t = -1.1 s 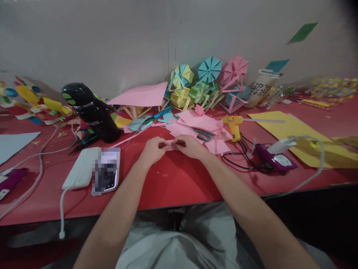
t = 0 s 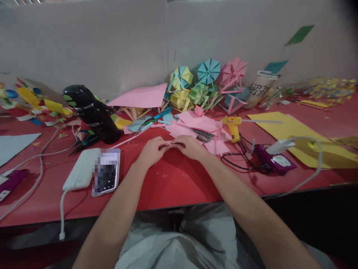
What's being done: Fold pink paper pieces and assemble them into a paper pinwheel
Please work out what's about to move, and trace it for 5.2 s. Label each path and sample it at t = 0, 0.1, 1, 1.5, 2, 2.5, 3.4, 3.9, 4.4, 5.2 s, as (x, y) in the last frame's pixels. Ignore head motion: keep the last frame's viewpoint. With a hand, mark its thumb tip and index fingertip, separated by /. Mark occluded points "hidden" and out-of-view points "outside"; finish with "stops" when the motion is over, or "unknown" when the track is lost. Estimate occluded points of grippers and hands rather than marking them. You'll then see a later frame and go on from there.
small folded pink paper piece: (170, 145) (170, 144) (173, 146) (172, 146) (171, 146) (172, 137) (174, 144) (174, 144) (174, 150) (177, 158)
left hand: (168, 147)/(171, 148) (167, 144)/(170, 145) (169, 140)/(171, 143) (169, 142)/(171, 144) (166, 141)/(168, 144) (167, 137)/(167, 137) (171, 147)/(171, 148) (172, 141)/(171, 144) (172, 142)/(170, 145) (175, 150)/(171, 156)
right hand: (174, 145)/(169, 147) (174, 143)/(169, 145) (172, 140)/(174, 144) (173, 142)/(175, 145) (170, 141)/(173, 146) (173, 135)/(181, 139) (176, 140)/(178, 149) (176, 138)/(179, 145) (173, 142)/(172, 145) (174, 148)/(176, 151)

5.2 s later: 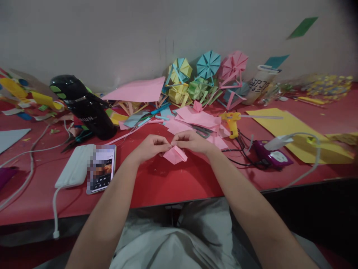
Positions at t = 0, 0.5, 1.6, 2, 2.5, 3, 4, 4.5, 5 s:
small folded pink paper piece: (175, 154) (175, 139) (168, 136) (167, 137) (167, 139) (167, 139) (168, 137) (169, 136) (168, 130)
left hand: (173, 146)/(169, 152) (172, 139)/(171, 134) (167, 134)/(167, 132) (165, 134)/(167, 134) (165, 134)/(167, 135) (166, 135)/(168, 135) (164, 135)/(165, 129) (167, 134)/(167, 137) (166, 133)/(162, 126)
right hand: (172, 144)/(174, 148) (174, 131)/(174, 133) (170, 135)/(173, 136) (168, 136)/(169, 136) (168, 136)/(168, 134) (169, 135)/(169, 136) (171, 133)/(172, 132) (169, 137)/(167, 136) (170, 135)/(173, 129)

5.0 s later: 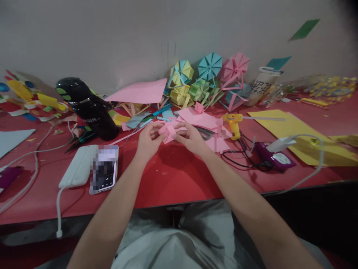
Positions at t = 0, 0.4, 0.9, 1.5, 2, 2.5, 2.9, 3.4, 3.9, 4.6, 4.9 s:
small folded pink paper piece: (170, 132) (170, 132) (170, 133) (172, 138) (172, 148) (173, 153) (175, 156) (175, 155) (174, 152) (174, 144) (172, 142)
left hand: (168, 134)/(164, 127) (168, 134)/(166, 128) (168, 136)/(166, 128) (166, 132)/(167, 134) (171, 141)/(168, 144) (171, 146)/(168, 150) (173, 150)/(168, 155) (174, 149)/(171, 152) (172, 144)/(170, 147) (172, 141)/(172, 137) (170, 138)/(170, 135)
right hand: (172, 136)/(175, 130) (172, 135)/(177, 131) (172, 136)/(175, 137) (175, 135)/(174, 130) (173, 143)/(170, 140) (172, 144)/(171, 145) (170, 145)/(175, 149) (169, 146)/(175, 148) (172, 143)/(177, 148) (175, 134)/(179, 141) (175, 131)/(176, 137)

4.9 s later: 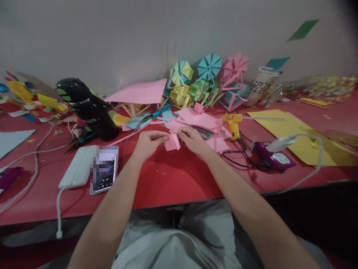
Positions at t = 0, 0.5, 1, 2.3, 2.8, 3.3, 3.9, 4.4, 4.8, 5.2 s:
left hand: (170, 139)/(170, 135) (169, 137)/(168, 134) (169, 137)/(168, 136) (169, 136)/(166, 131) (169, 136)/(166, 131) (171, 137)/(170, 135) (165, 135)/(164, 137) (164, 134)/(162, 137) (171, 137)/(170, 139) (168, 134)/(166, 138)
right hand: (175, 132)/(176, 138) (171, 137)/(174, 137) (169, 138)/(172, 134) (173, 136)/(175, 136) (173, 136)/(175, 137) (172, 136)/(177, 135) (172, 135)/(172, 135) (171, 136)/(170, 138) stops

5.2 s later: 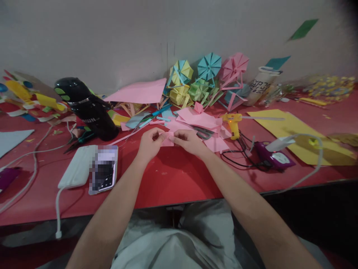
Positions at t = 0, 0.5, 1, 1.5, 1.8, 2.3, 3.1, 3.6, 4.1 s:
small folded pink paper piece: (168, 139) (173, 142) (171, 140) (170, 138) (169, 137) (169, 138) (169, 138) (173, 142) (175, 142)
left hand: (168, 134)/(166, 137) (173, 139)/(171, 143) (170, 137)/(168, 139) (168, 136)/(166, 137) (166, 135)/(164, 137) (166, 136)/(165, 137) (167, 136)/(166, 136) (167, 139)/(165, 138) (169, 135)/(169, 139)
right hand: (169, 137)/(176, 144) (170, 136)/(172, 141) (171, 136)/(177, 143) (172, 135)/(178, 141) (173, 133)/(175, 136) (173, 133)/(178, 136) (170, 135)/(173, 141) (178, 138)/(173, 135) (178, 136)/(173, 135)

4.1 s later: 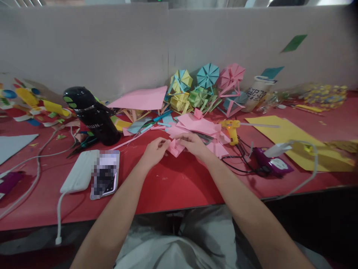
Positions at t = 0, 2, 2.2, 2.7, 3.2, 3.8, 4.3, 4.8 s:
small folded pink paper piece: (175, 147) hidden hidden hidden hidden (194, 119) stops
large pink paper sheet: (141, 99) (140, 98) (139, 97) (155, 114) (179, 140) (181, 165) (178, 161) (177, 162)
left hand: (170, 141)/(170, 144) (166, 148)/(169, 148) (165, 144)/(167, 145) (147, 130)/(149, 129) (137, 126)/(145, 127) (171, 143)/(167, 138) (166, 146)/(162, 130) (163, 141)/(158, 134)
right hand: (178, 142)/(174, 140) (162, 98)/(162, 103) (164, 93)/(164, 100) unknown

